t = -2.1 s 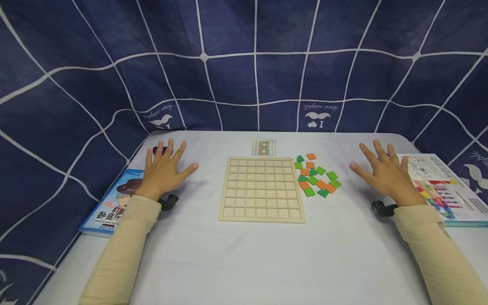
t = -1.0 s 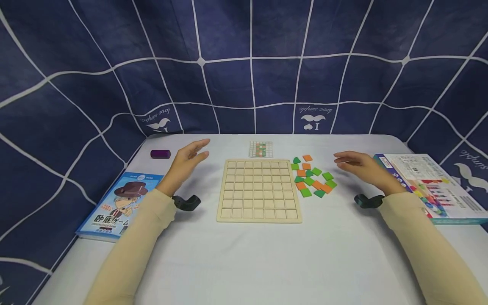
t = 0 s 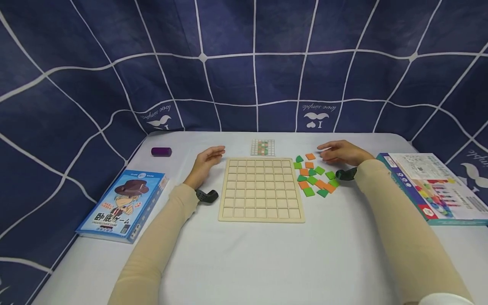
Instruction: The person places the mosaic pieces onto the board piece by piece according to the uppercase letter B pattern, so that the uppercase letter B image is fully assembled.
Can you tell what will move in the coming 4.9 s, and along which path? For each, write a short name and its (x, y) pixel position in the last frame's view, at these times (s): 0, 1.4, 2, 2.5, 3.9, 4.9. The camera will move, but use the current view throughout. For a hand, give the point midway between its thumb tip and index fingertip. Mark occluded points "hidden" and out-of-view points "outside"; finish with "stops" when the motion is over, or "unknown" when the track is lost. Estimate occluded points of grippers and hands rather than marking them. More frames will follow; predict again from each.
orange square tile: (310, 157) (308, 154) (291, 153) (275, 153) (252, 164) (250, 169)
left hand: (219, 153) (224, 167) unknown
right hand: (320, 153) (311, 156) (293, 155) (276, 154) (253, 165) (251, 169)

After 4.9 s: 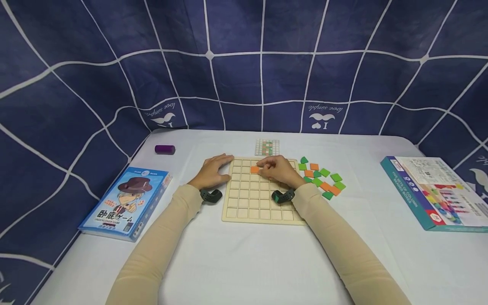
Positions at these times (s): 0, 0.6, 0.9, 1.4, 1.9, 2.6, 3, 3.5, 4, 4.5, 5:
light green square tile: (325, 172) (325, 172) (325, 172) (325, 172) (325, 172) (325, 172) (323, 171) (323, 169) (322, 164) (308, 162) (290, 161)
right hand: (255, 169) (262, 164) (278, 163) (310, 160) (329, 161) (326, 172) (327, 172) (328, 171) (324, 166) (310, 164) (292, 163)

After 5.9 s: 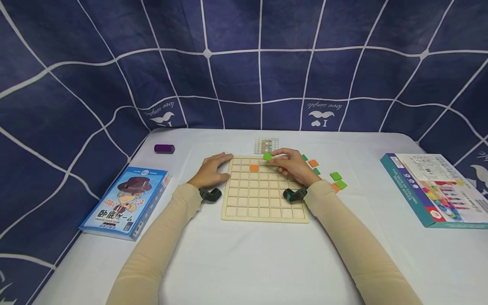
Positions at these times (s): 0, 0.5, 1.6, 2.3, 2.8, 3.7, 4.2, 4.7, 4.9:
light green square tile: (268, 157) (265, 163) (263, 168) stops
dark green quarter-circle tile: (304, 158) (304, 158) (304, 158) (304, 158) (303, 158) (305, 154) (294, 156) (280, 161) (276, 163)
right hand: (268, 159) (266, 165) (273, 158) (303, 153) (304, 155) (306, 153) (294, 155) (280, 160) (276, 162)

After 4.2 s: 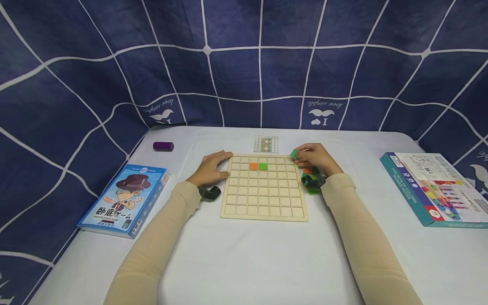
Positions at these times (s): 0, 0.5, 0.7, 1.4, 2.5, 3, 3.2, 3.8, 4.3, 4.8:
dark green quarter-circle tile: (294, 154) (280, 159) (275, 162) (271, 166) stops
right hand: (294, 153) (280, 159) (275, 161) (270, 165) (274, 163) (296, 166) (303, 171) (315, 183) (317, 193) (317, 193)

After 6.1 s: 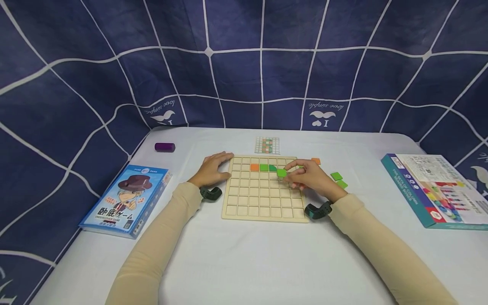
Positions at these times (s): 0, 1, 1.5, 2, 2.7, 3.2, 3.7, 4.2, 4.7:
light green square tile: (282, 173) (255, 166) (255, 171) (254, 174) stops
right hand: (283, 176) (257, 169) (256, 173) (255, 176) (255, 174) (270, 155) (306, 143) (326, 147) (322, 153)

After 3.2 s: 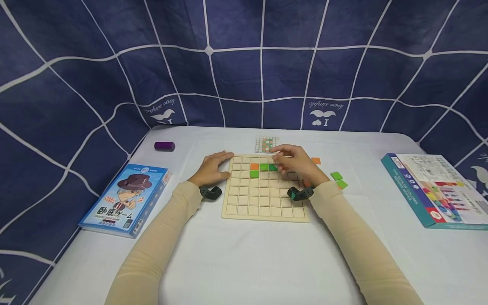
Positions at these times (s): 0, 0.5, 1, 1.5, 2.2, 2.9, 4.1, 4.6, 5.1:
orange square tile: (316, 160) (316, 160) (316, 160) (316, 160) (316, 160) (316, 159) (283, 161) (276, 171) (274, 175)
right hand: (270, 155) (306, 142) (326, 147) (322, 152) (320, 161) (319, 161) (284, 163) (276, 171) (275, 175)

